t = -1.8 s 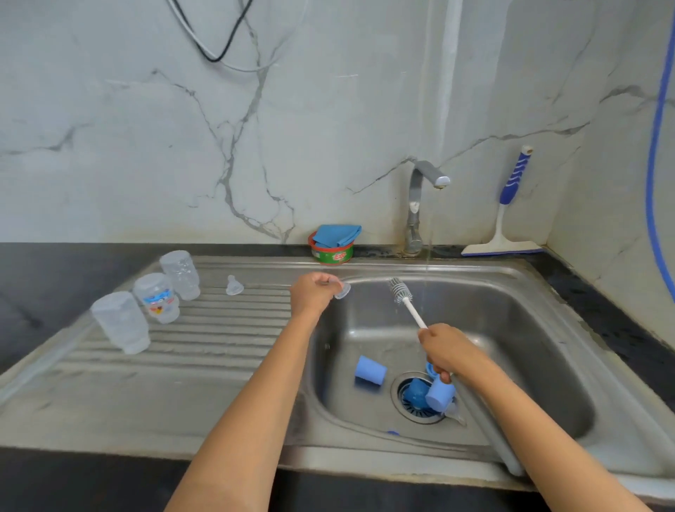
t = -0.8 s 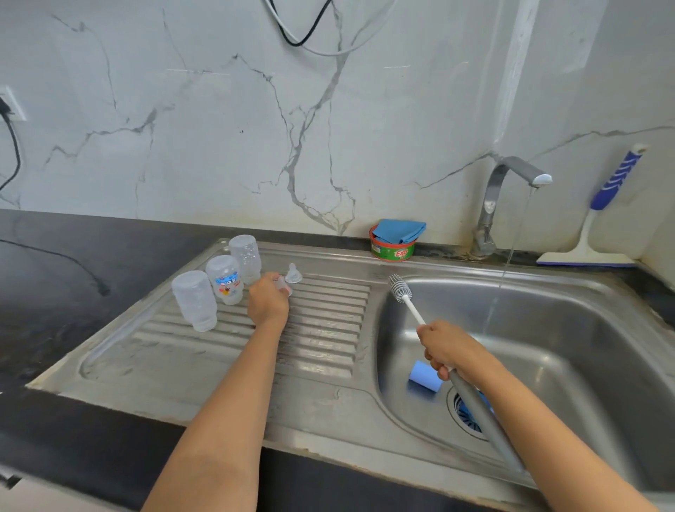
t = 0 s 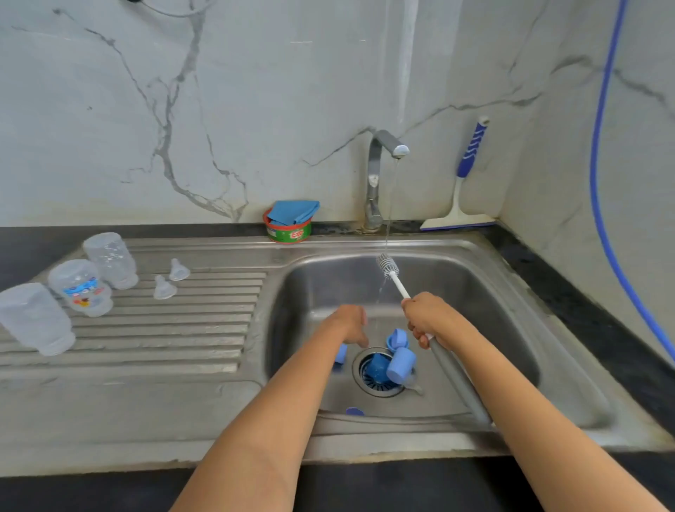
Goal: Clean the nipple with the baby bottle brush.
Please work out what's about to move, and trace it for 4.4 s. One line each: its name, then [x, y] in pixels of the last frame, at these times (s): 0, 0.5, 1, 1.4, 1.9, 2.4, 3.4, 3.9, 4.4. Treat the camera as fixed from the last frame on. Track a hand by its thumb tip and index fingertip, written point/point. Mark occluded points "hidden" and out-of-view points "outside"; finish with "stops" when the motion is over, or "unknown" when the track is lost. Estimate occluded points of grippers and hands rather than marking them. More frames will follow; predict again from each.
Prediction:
clear bottle nipple: [412, 384] [412, 384] [419, 383] [394, 302] [387, 266] [379, 278] [365, 272] [372, 262] [374, 262]
left hand: [366, 343]/[362, 322] [416, 364]/[398, 357] [412, 387]/[415, 371] [396, 304]/[391, 315] [393, 268]/[391, 263] [381, 277]/[377, 267] [368, 274]/[364, 269] [368, 263]/[362, 261] [379, 270]/[376, 262]
right hand: [408, 307]/[406, 322] [416, 314]/[412, 327] [417, 312]/[413, 326] [421, 299]/[419, 313] [425, 298]/[423, 313] [422, 298]/[420, 311] [403, 303]/[403, 316] [423, 309]/[416, 301] [412, 294]/[410, 309]

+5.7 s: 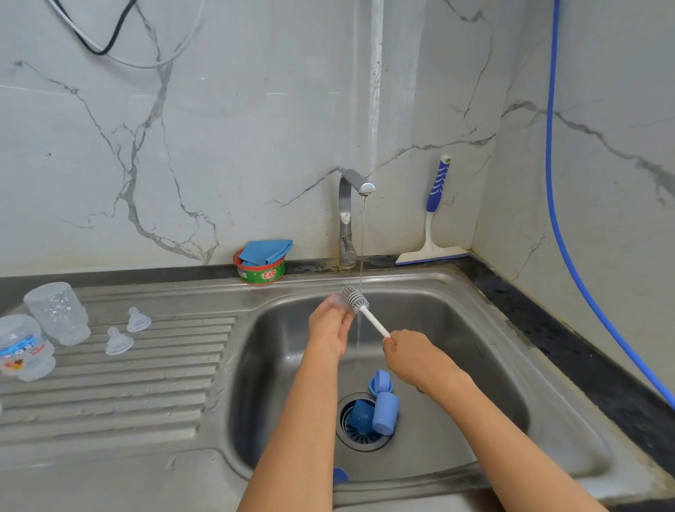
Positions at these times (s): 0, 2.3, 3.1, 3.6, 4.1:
left hand: [350, 309]/[349, 295] [346, 303]/[346, 297] [331, 299]/[328, 288] unknown
right hand: [389, 335]/[388, 351] [397, 347]/[392, 344] [381, 344]/[382, 359] [382, 341]/[382, 359] [381, 337]/[381, 354]

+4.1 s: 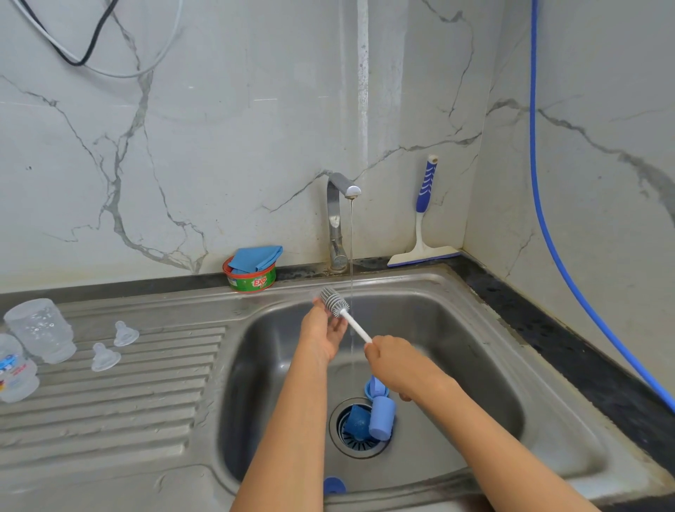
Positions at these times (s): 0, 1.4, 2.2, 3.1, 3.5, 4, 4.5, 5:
white and grey bottle brush: [408, 381] [432, 376] [402, 394] [402, 398] [401, 400] [409, 389] [409, 392] [409, 394]
clear bottle nipple: [324, 301] [346, 292] [321, 306] [319, 308] [322, 312] [324, 306] stops
left hand: [323, 297]/[334, 299] [344, 288]/[349, 290] [314, 292]/[328, 291] [310, 300]/[331, 301] [320, 300]/[332, 299] [316, 292]/[326, 303] [325, 297]/[334, 301] [324, 293]/[335, 296]
right hand: [373, 341]/[374, 358] [408, 343]/[398, 339] [357, 357]/[372, 368] [361, 357]/[368, 369] [362, 356]/[366, 374] [367, 348]/[374, 370] [361, 345]/[378, 359] [363, 351]/[372, 366]

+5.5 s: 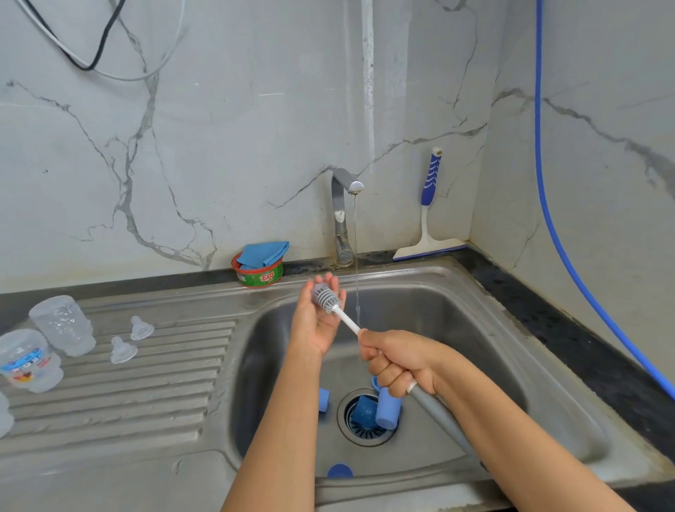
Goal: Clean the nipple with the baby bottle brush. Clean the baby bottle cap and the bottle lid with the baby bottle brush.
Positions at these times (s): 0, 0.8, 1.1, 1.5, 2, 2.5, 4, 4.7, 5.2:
white and grey bottle brush: [409, 385] [404, 386] [413, 377] [409, 384] [426, 380] [436, 375] [401, 375] [289, 401] [327, 391]
clear bottle nipple: [320, 291] [308, 290] [332, 302] [315, 293] [288, 301] [357, 293] [275, 316] [90, 379] [92, 380]
left hand: [318, 278]/[326, 277] [311, 275]/[316, 279] [328, 292]/[338, 295] [317, 283]/[323, 281] [295, 289]/[297, 292] [363, 291]/[365, 294] [267, 308]/[273, 303] [77, 371]/[80, 362] [117, 339]/[85, 328]
right hand: [360, 337]/[377, 352] [352, 330]/[372, 349] [379, 337]/[375, 352] [356, 335]/[375, 351] [384, 340]/[394, 354] [408, 331]/[410, 351] [368, 337]/[371, 358] [251, 362]/[257, 383] [290, 352]/[294, 371]

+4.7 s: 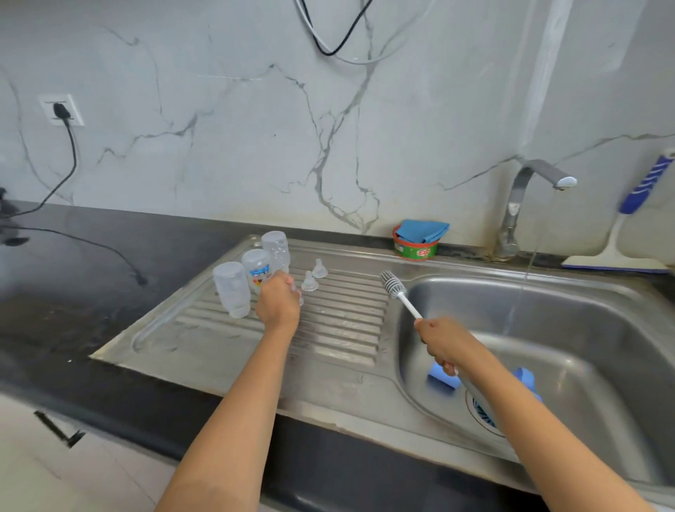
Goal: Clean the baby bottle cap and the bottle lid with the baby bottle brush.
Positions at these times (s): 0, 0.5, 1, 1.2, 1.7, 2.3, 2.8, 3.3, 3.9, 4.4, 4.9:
white and grey bottle brush: [454, 365] [489, 369] [563, 381] [576, 389] [592, 392] [592, 389] [597, 390] [599, 387] [576, 389] [570, 388] [562, 391]
periwinkle blue bottle ring cap: [524, 377] [524, 377] [524, 377] [524, 377] [530, 376] [511, 322] [525, 305] [518, 304] [516, 296] [507, 290] [492, 291]
left hand: [290, 289]/[291, 283] [321, 274]/[303, 260] [482, 347]/[477, 338] [494, 374]/[483, 363] [541, 394]/[526, 375] [500, 308]/[507, 322] [528, 301]/[525, 297] [515, 287]/[518, 298] [509, 283]/[522, 304] [504, 274]/[514, 296] [487, 278]/[494, 293]
right hand: [421, 322]/[428, 340] [456, 325]/[459, 342] [538, 340]/[536, 357] [543, 350]/[546, 359] [565, 376]/[565, 366] [572, 345]/[564, 352] [574, 347]/[578, 355] [577, 345]/[574, 354] [551, 349]/[549, 356] [537, 349]/[547, 355] [533, 347]/[534, 358]

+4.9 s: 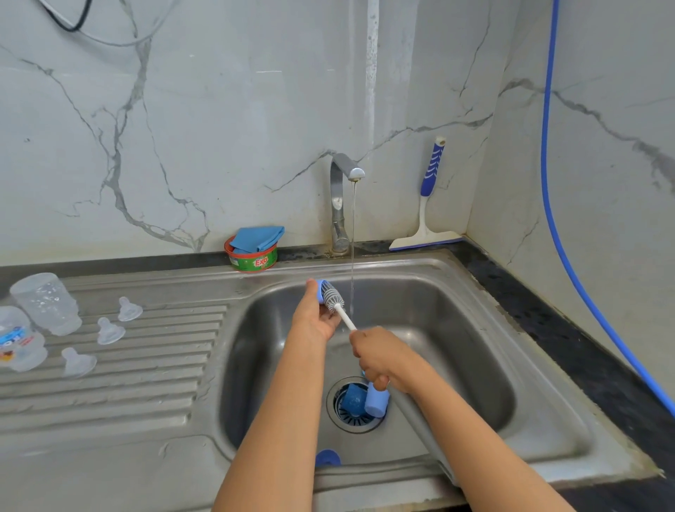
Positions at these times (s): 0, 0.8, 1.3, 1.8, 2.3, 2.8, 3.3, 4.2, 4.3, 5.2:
periwinkle blue bottle ring cap: [324, 290] [328, 293] [333, 290] [324, 297] [336, 286] [335, 288] [330, 299] [320, 294] [321, 291] [341, 281]
left hand: [318, 277]/[330, 291] [331, 280]/[336, 294] [332, 277]/[351, 291] [347, 284]/[329, 305] [336, 274]/[346, 283] [320, 277]/[345, 287] [326, 271]/[340, 289] [312, 280]/[341, 288] [315, 278]/[341, 284] [343, 264]/[352, 278]
right hand: [359, 340]/[359, 352] [353, 344]/[358, 353] [343, 313]/[359, 327] [362, 348]/[357, 346] [349, 321]/[363, 333] [350, 326]/[358, 338] [356, 339]/[357, 354] [341, 331]/[352, 342] [340, 330]/[347, 344] [367, 329]/[366, 341]

